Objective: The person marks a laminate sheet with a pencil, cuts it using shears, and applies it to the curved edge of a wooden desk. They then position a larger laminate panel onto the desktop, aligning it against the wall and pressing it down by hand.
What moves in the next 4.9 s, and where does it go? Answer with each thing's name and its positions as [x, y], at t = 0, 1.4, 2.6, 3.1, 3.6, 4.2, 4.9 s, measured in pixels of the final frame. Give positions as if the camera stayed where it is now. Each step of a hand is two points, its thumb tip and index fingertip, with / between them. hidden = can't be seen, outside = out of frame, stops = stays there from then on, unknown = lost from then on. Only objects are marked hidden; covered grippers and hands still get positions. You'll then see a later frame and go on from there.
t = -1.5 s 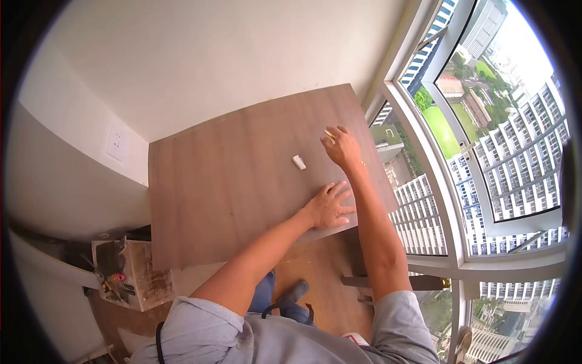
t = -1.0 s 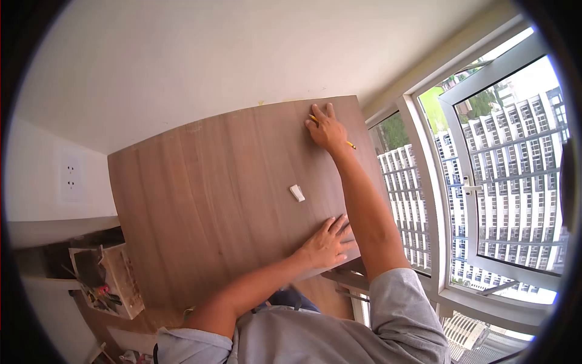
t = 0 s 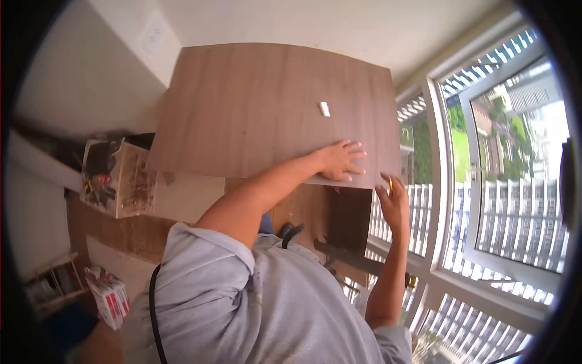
large wood-grain laminate sheet: [277, 114] [259, 122] [255, 106] [244, 114] [232, 124] outside [181, 75]
yellow pencil: [391, 185] [226, 201] [195, 178] [245, 197] [273, 167] hidden [443, 85]
left hand: [349, 178]/[363, 171] [189, 161]/[177, 157] [190, 163]/[180, 156] [187, 162]/[178, 155] [134, 172]/[135, 175] [191, 154]/[189, 142] [120, 163]/[111, 139]
right hand: [380, 183]/[384, 171] [228, 203]/[226, 200] [196, 176]/[196, 184] [237, 199]/[241, 193] [261, 164]/[257, 159] unknown

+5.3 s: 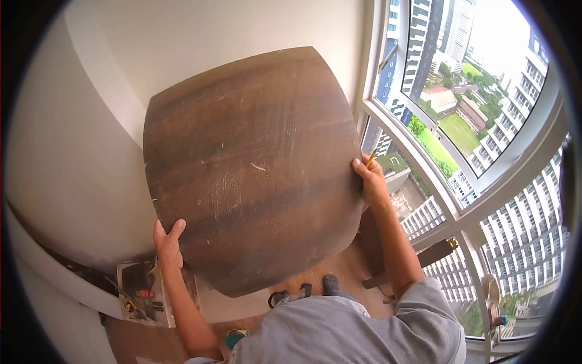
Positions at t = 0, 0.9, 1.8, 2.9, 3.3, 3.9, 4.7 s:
large wood-grain laminate sheet: [253, 168] [288, 180] [294, 199] [265, 212] [279, 209] [293, 206] [311, 199]
yellow pencil: [370, 161] [332, 239] [318, 245] [349, 229] [364, 226] [372, 231] [392, 212]
left hand: [182, 218]/[168, 199] [232, 141]/[227, 131] [247, 178]/[233, 163] [209, 303]/[213, 296] [223, 305]/[224, 297] [229, 306]/[226, 298] [201, 295]/[203, 284]
right hand: [354, 158]/[348, 154] [323, 228]/[325, 235] [309, 240]/[312, 247] [343, 209]/[346, 219] [358, 210]/[361, 215] [370, 215]/[370, 220] [391, 200]/[390, 203]

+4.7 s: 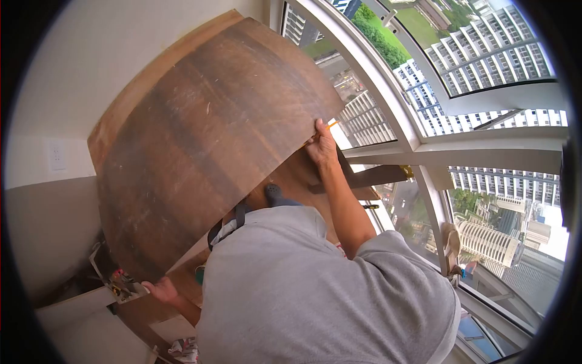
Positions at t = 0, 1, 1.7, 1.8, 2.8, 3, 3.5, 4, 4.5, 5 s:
large wood-grain laminate sheet: [200, 136] [196, 118] [183, 127] [180, 132] [152, 159] [155, 156] [144, 162] [163, 157] [157, 156] [148, 152]
yellow pencil: [320, 132] [301, 136] [306, 135] [286, 127] [208, 200] [219, 194] [216, 195] [231, 188] [195, 188] [135, 254]
left hand: [141, 280]/[139, 265] [132, 230]/[139, 228] [201, 257]/[203, 258] [216, 267]/[219, 269] [131, 242]/[136, 236] [130, 238]/[135, 236] [112, 250]/[117, 252] [131, 242]/[136, 244] [142, 239]/[146, 238] [189, 311]/[191, 309]
right hand: [317, 115]/[317, 118] [301, 117]/[302, 123] [294, 121]/[289, 114] [266, 120]/[262, 113] [182, 208]/[185, 207] [192, 195]/[196, 194] [187, 190]/[189, 189] [204, 185]/[206, 183] [166, 196]/[170, 190] [127, 273]/[126, 271]

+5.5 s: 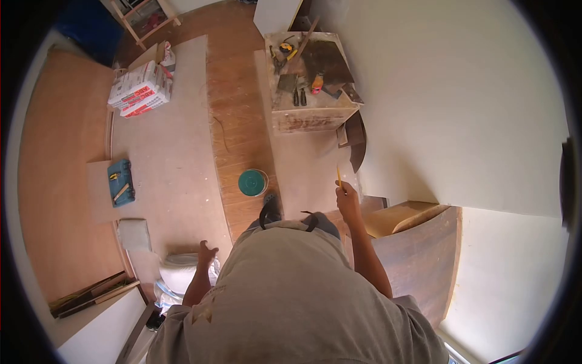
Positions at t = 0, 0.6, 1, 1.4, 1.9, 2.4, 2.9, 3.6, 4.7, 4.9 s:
large wood-grain laminate sheet: [418, 268] [418, 268] [418, 268] [418, 268] [418, 268] [418, 268] [418, 268] [418, 268] [403, 299] [405, 307]
yellow pencil: [340, 180] [333, 116] [322, 98] [322, 98] [322, 98] [322, 98] hidden hidden hidden hidden
yellow-handled shears: [280, 62] [280, 62] [280, 62] [280, 62] [272, 59] [241, 54] [353, 224] outside [363, 348] [364, 348]
left hand: [215, 243]/[207, 239] [217, 234]/[211, 232] [226, 223]/[220, 227] [244, 222]/[238, 228] [251, 240]/[244, 247] [229, 66]/[214, 60] [362, 220]/[366, 205] [359, 358]/[378, 351] [383, 357]/[383, 354] [382, 360]/[384, 360]
right hand: [338, 186]/[336, 180] [331, 109]/[332, 109] [331, 85]/[333, 85] [292, 51]/[290, 50] [278, 61]/[275, 60] [251, 62]/[251, 68] [327, 248]/[359, 228] [344, 360]/[353, 358] [364, 344]/[364, 343] [365, 345]/[364, 344]

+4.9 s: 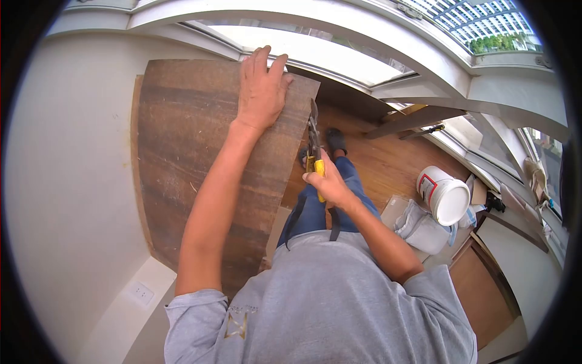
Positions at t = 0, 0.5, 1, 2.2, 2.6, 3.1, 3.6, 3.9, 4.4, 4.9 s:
large wood-grain laminate sheet: [214, 159] [215, 164] [214, 160] [213, 160] [212, 161] [209, 162] [205, 193] [205, 193] [217, 175] [213, 172]
yellow-handled shears: [316, 148] [313, 155] [313, 155] [311, 154] [311, 154] [345, 172] [363, 178] [347, 175] [319, 161] [313, 156]
left hand: [291, 78]/[287, 67] [299, 120]/[289, 94] [305, 124]/[289, 94] [293, 147]/[288, 101] [292, 148]/[288, 102] [302, 148]/[290, 102] [373, 179]/[368, 167] [360, 166]/[346, 160] [309, 141]/[287, 95] [299, 138]/[296, 90]
right hand: [307, 173]/[309, 156] [303, 179]/[309, 151] [304, 179]/[311, 153] [307, 174]/[313, 158] [308, 180]/[303, 170] [339, 199]/[333, 188] [359, 234]/[350, 215] [350, 230]/[356, 179] [322, 200]/[316, 178] [309, 194]/[311, 159]

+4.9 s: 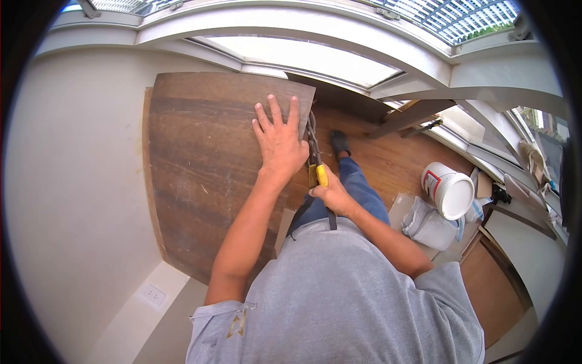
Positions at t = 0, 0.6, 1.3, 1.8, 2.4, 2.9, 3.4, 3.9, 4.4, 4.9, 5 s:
yellow-handled shears: [316, 156] [313, 159] [314, 154] [312, 149] [314, 148] [317, 147] [316, 147] [316, 143] stops
right hand: [311, 190]/[312, 158] [309, 193]/[311, 161] [307, 188]/[310, 154] [306, 178]/[307, 154] [310, 166]/[316, 166] [313, 175]/[313, 170] [313, 171]/[314, 168] [309, 169]/[309, 152] [313, 172]/[311, 159] [317, 168]/[309, 158] [317, 168]/[308, 157]

